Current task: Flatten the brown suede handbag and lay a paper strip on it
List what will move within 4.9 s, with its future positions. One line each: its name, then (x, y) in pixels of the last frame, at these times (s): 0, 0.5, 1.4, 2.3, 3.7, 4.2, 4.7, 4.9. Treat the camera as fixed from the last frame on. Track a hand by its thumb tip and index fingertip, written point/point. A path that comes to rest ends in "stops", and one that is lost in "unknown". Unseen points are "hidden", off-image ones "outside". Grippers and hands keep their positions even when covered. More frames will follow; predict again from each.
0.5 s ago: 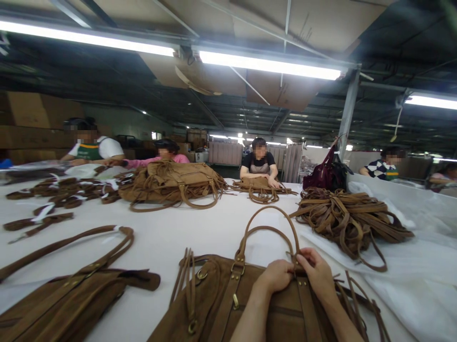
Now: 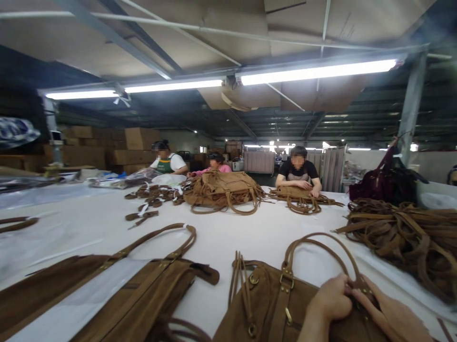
brown suede handbag: (314, 325) (319, 323) (314, 316) (324, 308) (313, 304) (311, 305) stops
small white wrapping strip: hidden hidden hidden hidden (439, 279) (336, 234) (343, 234) (349, 236)
left hand: (350, 305)/(358, 290) (311, 261)/(320, 259) (328, 238)/(330, 224) (324, 225)/(324, 231) (324, 229)/(325, 234) (322, 229)/(325, 238) (338, 230)/(343, 237) (343, 231)/(349, 240)
right hand: (362, 310)/(356, 289) (347, 262)/(348, 254) (356, 247)/(356, 241) unknown

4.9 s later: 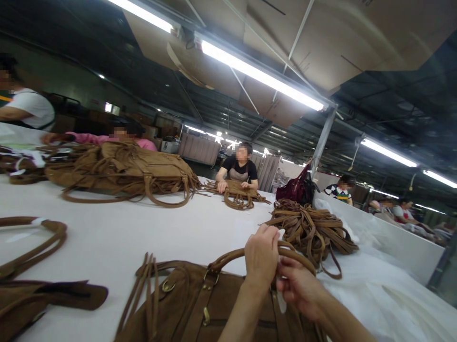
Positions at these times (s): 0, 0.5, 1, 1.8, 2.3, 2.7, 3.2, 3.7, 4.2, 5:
brown suede handbag: (232, 316) (234, 316) (233, 316) (233, 317) (232, 317) (232, 321) (234, 322) (229, 333) outside outside
small white wrapping strip: (279, 237) (275, 234) (276, 234) (276, 234) (277, 240) (277, 237) (248, 234) stops
wide white paper strip: hidden hidden hidden hidden hidden hidden hidden (243, 261) (267, 279) hidden
left hand: (276, 233)/(279, 241) (274, 232)/(277, 238) (270, 230)/(274, 234) (268, 234)/(273, 234) (268, 237)/(272, 232) (269, 237)/(276, 238) (241, 258)/(249, 258) (233, 253)/(234, 253) (225, 248)/(227, 249) unknown
right hand: (271, 263)/(271, 263) (280, 262)/(286, 282) (282, 240)/(282, 239) (274, 231)/(277, 237) (276, 230)/(277, 237) (282, 208)/(283, 214) (268, 227)/(265, 229) (249, 255)/(252, 258) (265, 322)/(257, 304) unknown

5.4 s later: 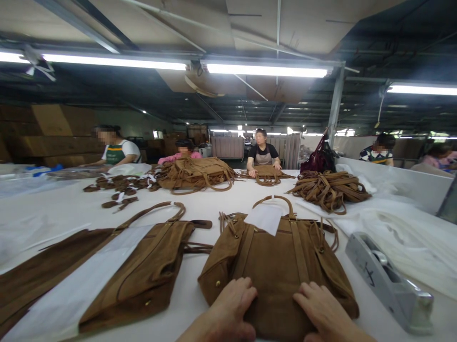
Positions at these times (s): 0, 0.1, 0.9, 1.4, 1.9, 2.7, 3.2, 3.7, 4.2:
brown suede handbag: (275, 266) (275, 267) (271, 247) (270, 252) (272, 251) (268, 243) (269, 247) (269, 242) (269, 247)
left hand: (256, 341)/(256, 303) outside/(255, 304) (253, 265)/(255, 259) (256, 264)/(253, 268) (266, 253)/(263, 253) (272, 254)/(270, 251) (272, 258)/(267, 255) (268, 254)/(267, 254) (256, 282)/(262, 286)
right hand: outside/(297, 305) outside/(296, 305) (293, 270)/(293, 258) (287, 282)/(290, 270) (285, 272)/(292, 270) (312, 274)/(312, 263) (293, 265)/(296, 259) (302, 264)/(295, 261) (291, 266)/(285, 255)

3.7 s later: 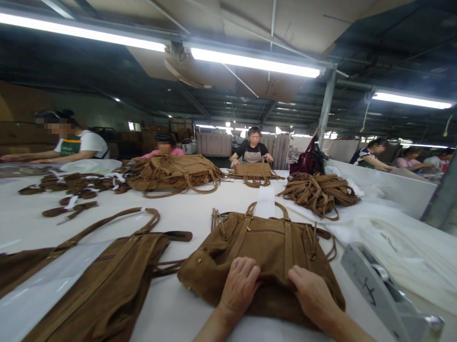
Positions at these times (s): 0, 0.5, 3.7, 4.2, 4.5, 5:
brown suede handbag: (262, 262) (263, 270) (264, 275) (264, 272) (267, 272) (265, 269)
left hand: (261, 279)/(260, 278) (246, 321)/(255, 326) (205, 308)/(215, 304) (210, 285)/(219, 278) (202, 290)/(210, 283) (186, 298)/(202, 292)
right hand: (301, 288)/(293, 285) (288, 293)/(281, 279) unknown

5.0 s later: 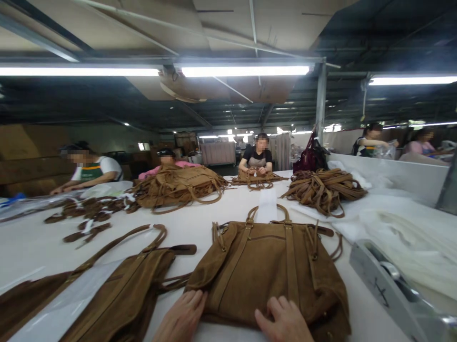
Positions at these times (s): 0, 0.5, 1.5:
brown suede handbag: (268, 276) (261, 267) (262, 268)
left hand: (192, 311)/(209, 303) (272, 291)/(279, 271) (276, 290)/(284, 274)
right hand: (265, 314)/(257, 311) (271, 317)/(270, 318) (359, 314)/(347, 276)

